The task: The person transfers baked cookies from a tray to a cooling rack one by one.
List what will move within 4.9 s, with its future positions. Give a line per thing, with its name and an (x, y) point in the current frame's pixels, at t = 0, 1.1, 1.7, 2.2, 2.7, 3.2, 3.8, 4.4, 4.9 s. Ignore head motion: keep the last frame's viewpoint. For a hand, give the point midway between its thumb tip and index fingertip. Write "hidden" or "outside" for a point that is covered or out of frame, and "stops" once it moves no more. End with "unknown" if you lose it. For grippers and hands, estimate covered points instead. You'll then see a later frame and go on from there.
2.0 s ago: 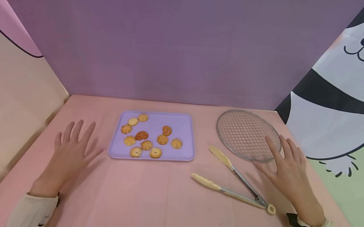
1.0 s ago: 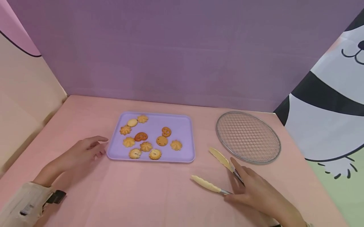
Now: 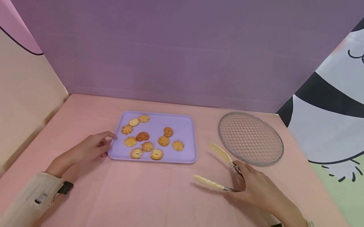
metal tongs with yellow tips: (230, 189) (207, 159) (204, 157) (205, 155) (205, 156) (213, 150) (229, 140) (240, 135) (247, 133)
golden swirl cookie: (179, 146) (179, 146) (179, 146) (178, 145) (178, 145) (185, 139) (204, 125) (217, 119) (227, 117)
right hand: (234, 175) (213, 149) (208, 150) (209, 150) (209, 150) (217, 146) (234, 135) (244, 132) (252, 131)

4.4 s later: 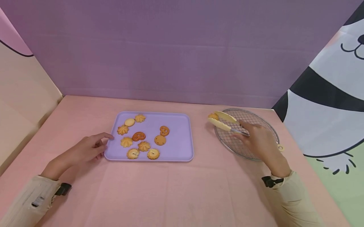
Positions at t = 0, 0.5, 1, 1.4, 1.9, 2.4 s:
metal tongs with yellow tips: (236, 132) (243, 129) (247, 131) (247, 130) (246, 130) (243, 129)
golden swirl cookie: (213, 117) (223, 114) (229, 117) (229, 116) (229, 116) hidden
right hand: (240, 129) (248, 128) (252, 130) (252, 128) (251, 129) (248, 127)

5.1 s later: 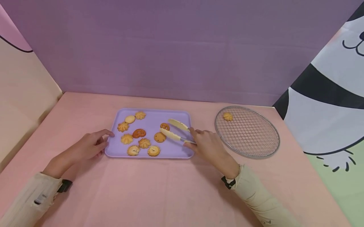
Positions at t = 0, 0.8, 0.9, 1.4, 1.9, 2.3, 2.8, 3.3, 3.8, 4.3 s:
metal tongs with yellow tips: (187, 141) (187, 141) (188, 141) (196, 139) (207, 140) (220, 132) (232, 129) (243, 126) (251, 126) (258, 125)
brown pretzel-shaped cookie: (165, 127) (166, 127) (166, 126) (172, 123) (183, 122) (196, 114) (211, 112) (223, 107) (232, 108) (241, 109)
right hand: (194, 137) (195, 139) (196, 138) (203, 136) (214, 137) (225, 130) (237, 128) (249, 125) (256, 124) (262, 125)

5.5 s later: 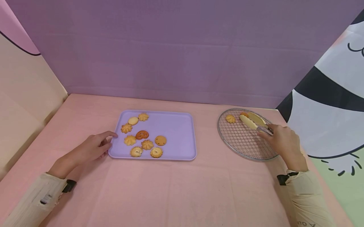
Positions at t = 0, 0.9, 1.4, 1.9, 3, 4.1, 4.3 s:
metal tongs with yellow tips: (261, 130) (259, 128) (251, 126) (233, 127) (193, 145) (184, 147) (183, 148)
right hand: (266, 130) (264, 126) (255, 123) (239, 125) (203, 137) (192, 139) (192, 142)

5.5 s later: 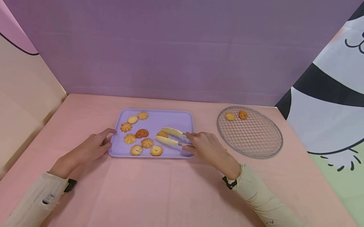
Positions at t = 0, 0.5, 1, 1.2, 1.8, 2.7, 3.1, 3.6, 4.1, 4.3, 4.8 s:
metal tongs with yellow tips: (184, 144) (191, 143) (198, 145) (203, 145) (221, 141) (241, 137) (245, 136) stops
round chocolate chip cookie: (163, 134) (168, 132) (174, 133) (179, 132) (198, 126) (219, 120) (224, 119) (226, 122) stops
right hand: (192, 141) (197, 140) (204, 141) (209, 141) (226, 138) (245, 134) (251, 134) (251, 137) stops

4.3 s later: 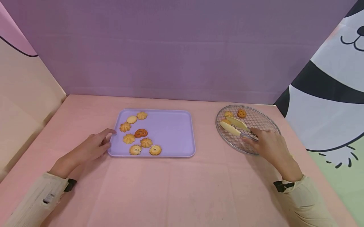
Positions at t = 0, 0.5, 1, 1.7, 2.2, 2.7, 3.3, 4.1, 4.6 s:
metal tongs with yellow tips: (245, 136) (245, 137) (245, 136) (239, 138) (232, 141) (222, 148) (200, 150) (185, 147) (183, 149)
right hand: (251, 136) (251, 136) (252, 136) (245, 135) (237, 138) (228, 139) (208, 140) (193, 137) (191, 141)

